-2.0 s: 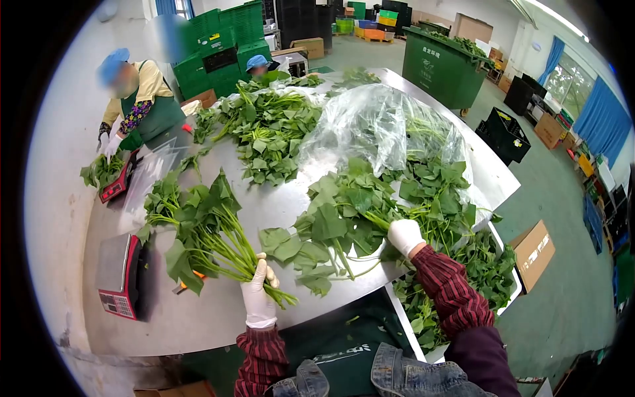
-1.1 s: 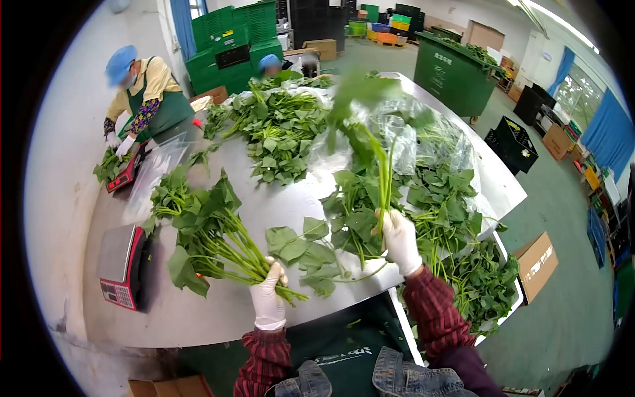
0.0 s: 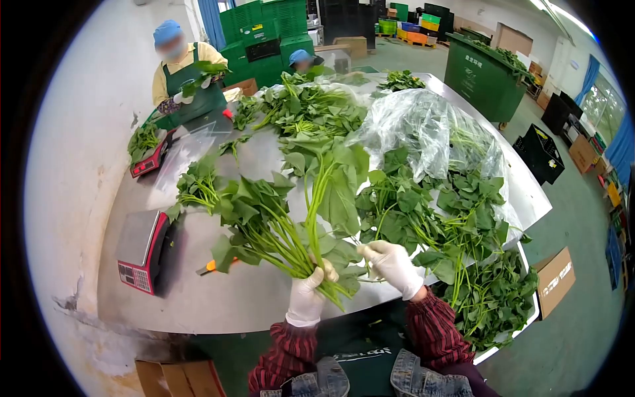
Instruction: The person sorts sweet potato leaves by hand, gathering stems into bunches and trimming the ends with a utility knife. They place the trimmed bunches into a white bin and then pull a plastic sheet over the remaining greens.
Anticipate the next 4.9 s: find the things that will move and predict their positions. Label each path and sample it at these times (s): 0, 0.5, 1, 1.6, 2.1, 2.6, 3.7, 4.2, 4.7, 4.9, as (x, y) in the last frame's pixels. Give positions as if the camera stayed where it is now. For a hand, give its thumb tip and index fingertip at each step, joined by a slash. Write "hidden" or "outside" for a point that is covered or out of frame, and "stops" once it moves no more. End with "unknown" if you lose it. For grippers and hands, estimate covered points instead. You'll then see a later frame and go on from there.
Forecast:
bunch of sweet potato leaves: (278, 233) (301, 231) (243, 227) (242, 228) (291, 215) (281, 222) (286, 223) (309, 225) (294, 233) (291, 234)
left hand: (319, 269)/(319, 260) (337, 275)/(342, 269) (304, 260)/(298, 256) (305, 260)/(300, 257) (352, 257)/(342, 249) (331, 262)/(319, 255) (340, 273)/(328, 266) (347, 276)/(336, 271) (342, 273)/(333, 266) (332, 272)/(329, 266)
right hand: (363, 249)/(367, 255) (341, 260)/(340, 271) (423, 242)/(424, 244) (458, 206)/(446, 207) (371, 255)/(371, 257) (392, 240)/(397, 240) (393, 239)/(398, 250) (347, 261)/(357, 266) (370, 250)/(375, 251) (377, 237)/(376, 251)

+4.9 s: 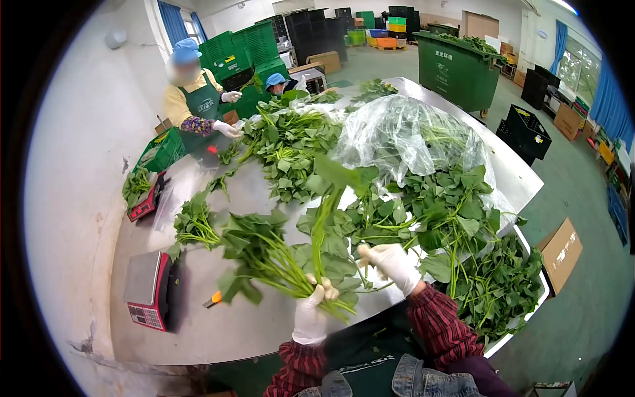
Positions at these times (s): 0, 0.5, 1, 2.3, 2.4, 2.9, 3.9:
bunch of sweet potato leaves: (278, 258) (309, 241) (267, 251) (311, 245) (312, 245) (314, 249) (316, 253)
left hand: (321, 288)/(317, 283) (345, 286)/(344, 277) (299, 278)/(308, 279) (345, 291)/(343, 286) (346, 291)/(343, 286) (346, 293)/(343, 289) (341, 295)/(350, 292)
right hand: (359, 249)/(362, 262) (336, 274)/(345, 277) (375, 270)/(387, 274) (347, 259)/(347, 263) (348, 259)/(348, 264) (350, 264)/(353, 273) (358, 265)/(356, 274)

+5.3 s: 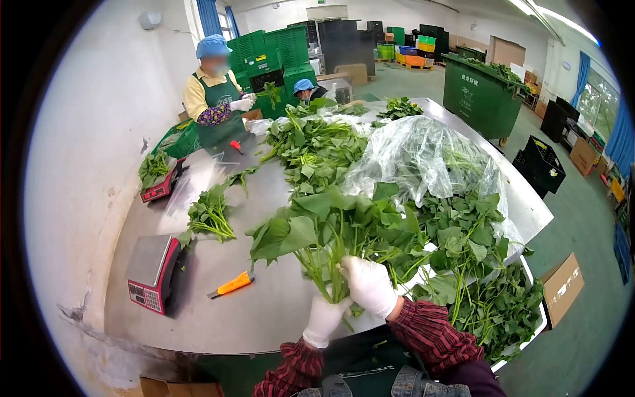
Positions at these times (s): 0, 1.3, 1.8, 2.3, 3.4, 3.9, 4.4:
bunch of sweet potato leaves: (319, 238) (266, 235) (268, 252) (215, 316) (268, 289) (218, 322) (239, 325)
handful of leafy stems: hidden (339, 247) (339, 247) (339, 247) (367, 226) (383, 172) (379, 180)
left hand: (354, 295)/(349, 290) (315, 264)/(309, 261) (324, 292)/(331, 280) (269, 328)/(271, 318) (303, 291)/(307, 288) (230, 310)/(226, 298) (261, 304)/(258, 291)
right hand: (340, 271)/(345, 269) (344, 280)/(357, 265) (317, 307)/(318, 309) (273, 338)/(285, 350) (381, 250)/(386, 252) (394, 216)/(384, 222) (404, 219)/(406, 220)

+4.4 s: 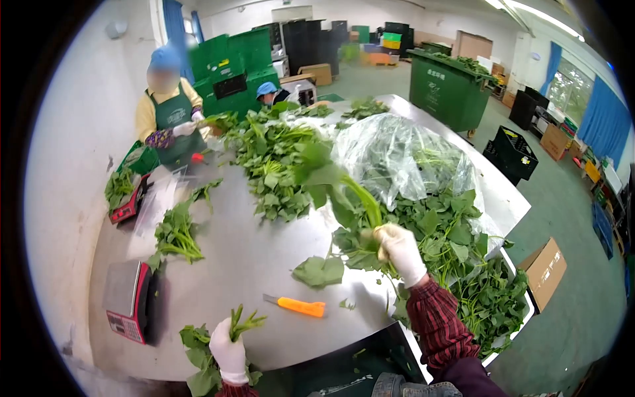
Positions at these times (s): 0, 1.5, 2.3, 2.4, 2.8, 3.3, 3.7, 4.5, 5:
bunch of sweet potato leaves: (218, 355) (442, 308) (271, 278) (255, 279) (219, 296) (228, 307) (143, 283) (179, 238) (181, 237)
orange utility knife: (298, 306) (470, 343) (475, 328) (451, 328) (331, 332) (280, 340) (306, 321) stops
handful of leafy stems: (347, 189) (372, 233) stops
left hand: (237, 331)/(231, 318) (447, 332)/(440, 326) (212, 293)/(225, 289) (206, 298)/(218, 290) (181, 317)/(192, 308) (162, 332)/(173, 328) (176, 279)/(176, 275) (203, 234)/(204, 232) (303, 332)/(300, 318)
right hand: (378, 230)/(379, 230) (466, 342)/(469, 347) (467, 325)/(469, 331) (442, 327)/(449, 330) (316, 336)/(324, 331) (291, 259)/(294, 245) (316, 331)/(330, 317) (317, 332)/(334, 316) (323, 326)/(333, 322)

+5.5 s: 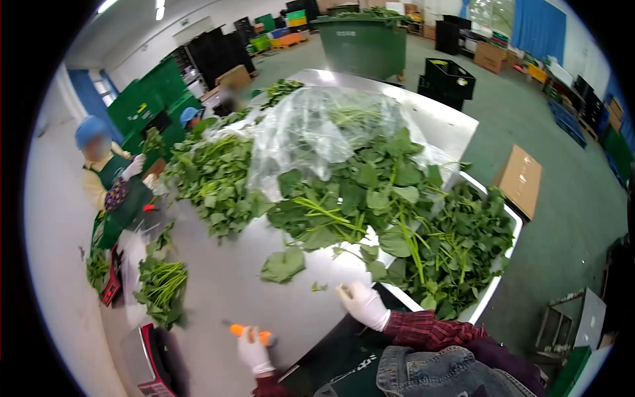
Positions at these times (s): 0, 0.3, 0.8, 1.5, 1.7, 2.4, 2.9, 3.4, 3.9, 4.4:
orange utility knife: (248, 333) (221, 344) stops
clear plastic sheet: (327, 129) (327, 129) (327, 129) (327, 129) (341, 140) (333, 137) (318, 139) (312, 188) (290, 244) (278, 160)
handful of leafy stems: (317, 211) (317, 211) (353, 195) hidden hidden hidden hidden hidden hidden hidden
heap of loose leaves: (377, 194) (377, 194) (390, 195) (465, 236) (457, 237) (443, 257) stops
left hand: (257, 331)/(250, 328) (269, 306)/(250, 288) (408, 234)/(397, 220) (423, 207)/(434, 192) (340, 202)/(345, 198) (278, 184)/(264, 157) (235, 181)/(236, 179) (240, 374)/(234, 361) (130, 353)/(135, 349) unknown
right hand: (341, 290)/(348, 289) (432, 203)/(444, 201) (402, 212)/(415, 199) (445, 249)/(458, 245) (439, 256)/(442, 252) (426, 172)/(440, 159) (397, 146)/(410, 124) (378, 123)/(375, 111) (393, 120)/(391, 119) (491, 126)/(486, 119)

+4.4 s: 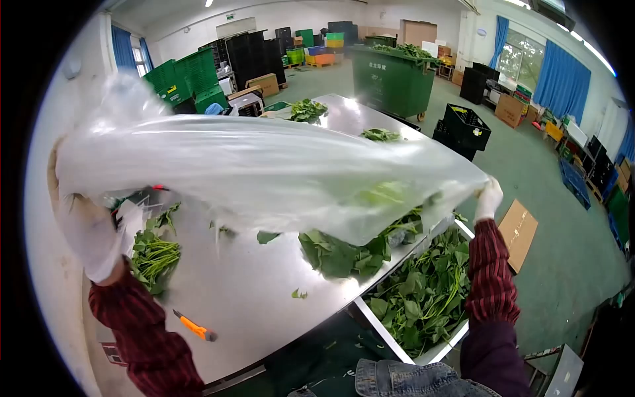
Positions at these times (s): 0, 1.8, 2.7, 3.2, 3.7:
clear plastic sheet: (288, 174) (454, 222) (501, 162) (417, 217) (410, 246)
left hand: (83, 168)/(76, 142) (285, 220)/(297, 222) (411, 235)/(418, 193) (385, 172)/(400, 168) (369, 175)/(375, 163)
right hand: (485, 178)/(481, 170) (467, 214)/(465, 221) (537, 139)/(534, 135) (489, 125)/(466, 131) (449, 237)/(442, 226)

